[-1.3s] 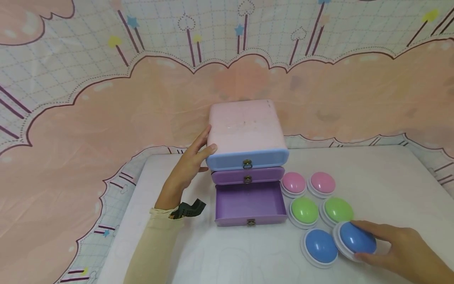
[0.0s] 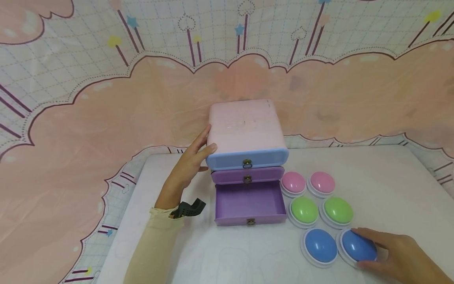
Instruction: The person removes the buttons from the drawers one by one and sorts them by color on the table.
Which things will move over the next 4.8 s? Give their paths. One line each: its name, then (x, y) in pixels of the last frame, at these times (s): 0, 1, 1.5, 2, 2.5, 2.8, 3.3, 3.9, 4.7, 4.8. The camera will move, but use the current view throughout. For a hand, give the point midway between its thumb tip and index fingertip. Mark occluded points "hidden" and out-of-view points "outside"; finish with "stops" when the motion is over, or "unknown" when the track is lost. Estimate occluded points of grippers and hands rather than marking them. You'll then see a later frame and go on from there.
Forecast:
purple drawer with brass handle: (250, 207) (250, 207) (250, 207) (250, 207) (250, 207) (249, 207) (249, 206) (248, 198) stops
right hand: (346, 250) (303, 219) (277, 214) (260, 214) (254, 215) (253, 219) (253, 215) (252, 200) (241, 211) (241, 212)

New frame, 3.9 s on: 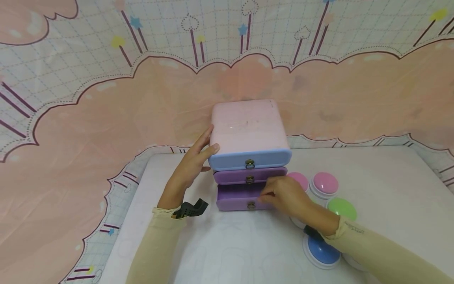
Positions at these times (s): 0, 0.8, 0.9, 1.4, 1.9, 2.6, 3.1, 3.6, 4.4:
right hand: (254, 201) (244, 211) (244, 212) (247, 212) (245, 211) (245, 204) (246, 200) stops

